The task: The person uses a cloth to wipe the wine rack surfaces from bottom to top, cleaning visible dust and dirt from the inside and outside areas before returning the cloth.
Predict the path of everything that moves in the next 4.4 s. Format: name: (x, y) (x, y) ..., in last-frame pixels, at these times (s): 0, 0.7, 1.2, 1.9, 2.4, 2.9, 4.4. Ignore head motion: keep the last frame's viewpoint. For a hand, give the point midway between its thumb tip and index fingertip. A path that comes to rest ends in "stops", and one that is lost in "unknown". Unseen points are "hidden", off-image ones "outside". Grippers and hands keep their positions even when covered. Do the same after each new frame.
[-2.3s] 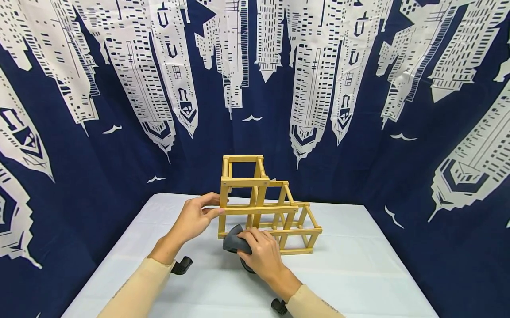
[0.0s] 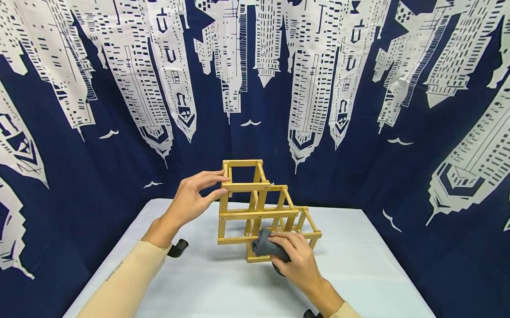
dark gray cloth: (270, 246) (222, 235) (222, 237) (233, 239) (259, 233) (257, 243) (263, 233)
right hand: (276, 245) (228, 235) (228, 237) (241, 236) (265, 233) (264, 244) (270, 233)

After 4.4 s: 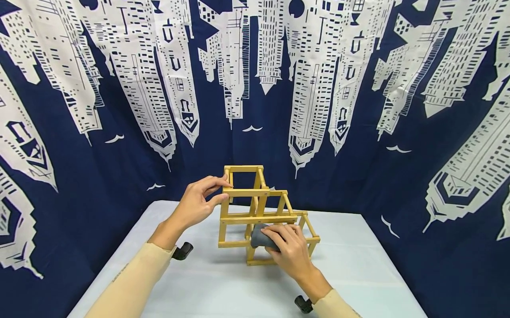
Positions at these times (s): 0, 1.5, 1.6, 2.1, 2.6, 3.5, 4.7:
dark gray cloth: (263, 237) (293, 236) (292, 237) (284, 226) (246, 229) (258, 228) (287, 225)
right hand: (269, 237) (298, 234) (299, 235) (292, 225) (253, 227) (264, 226) (294, 223)

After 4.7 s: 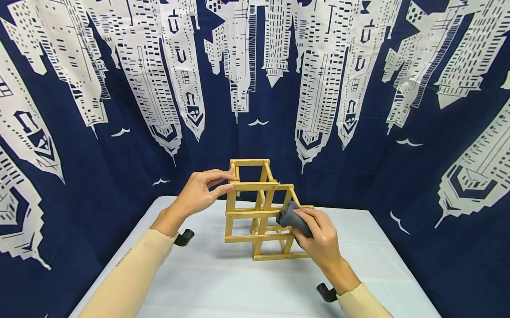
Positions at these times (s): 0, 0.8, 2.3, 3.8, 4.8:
dark gray cloth: (294, 220) (269, 213) (233, 216) (270, 198) (252, 198)
right hand: (302, 217) (275, 212) (239, 214) (274, 195) (258, 197)

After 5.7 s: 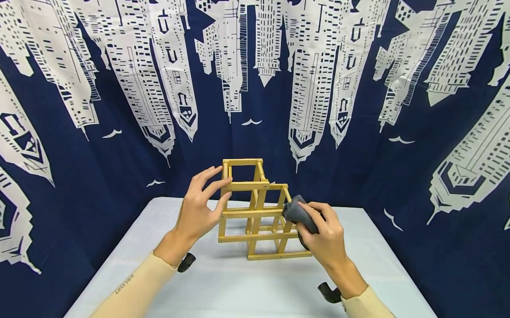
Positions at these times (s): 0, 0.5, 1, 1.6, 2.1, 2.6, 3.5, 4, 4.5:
dark gray cloth: (300, 216) (320, 223) (330, 231) (335, 235) (334, 239) (321, 244) (314, 248) (304, 255) (277, 266)
left hand: (237, 188) (279, 219) (303, 215) (301, 213) (284, 221) (264, 220) (257, 207) (250, 226) (253, 254)
right hand: (305, 212) (325, 219) (336, 226) (343, 228) (343, 233) (329, 238) (321, 242) (310, 250) (282, 265)

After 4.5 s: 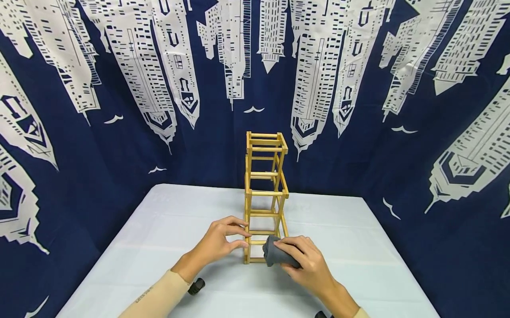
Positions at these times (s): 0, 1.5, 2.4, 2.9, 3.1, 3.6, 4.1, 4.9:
dark gray cloth: (278, 253) (263, 269) (284, 270) (258, 269) (262, 270) (281, 265) (288, 257) (293, 244)
right hand: (283, 252) (269, 269) (288, 268) (265, 265) (267, 268) (290, 264) (296, 256) (300, 246)

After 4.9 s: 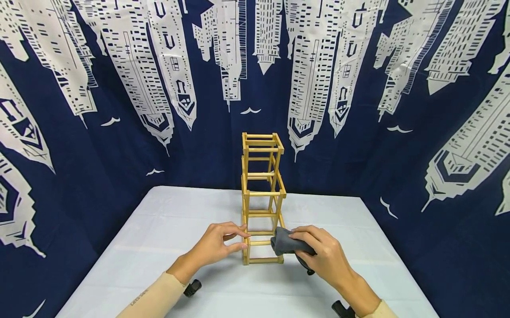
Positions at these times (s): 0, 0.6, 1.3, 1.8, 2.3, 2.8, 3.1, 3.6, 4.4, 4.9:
dark gray cloth: (290, 244) (273, 242) (285, 243) (290, 238) (289, 235) (286, 229) (290, 234) (269, 232) (253, 229) (255, 234)
right hand: (297, 246) (278, 242) (290, 240) (292, 234) (289, 232) (287, 226) (289, 232) (270, 228) (254, 223) (255, 230)

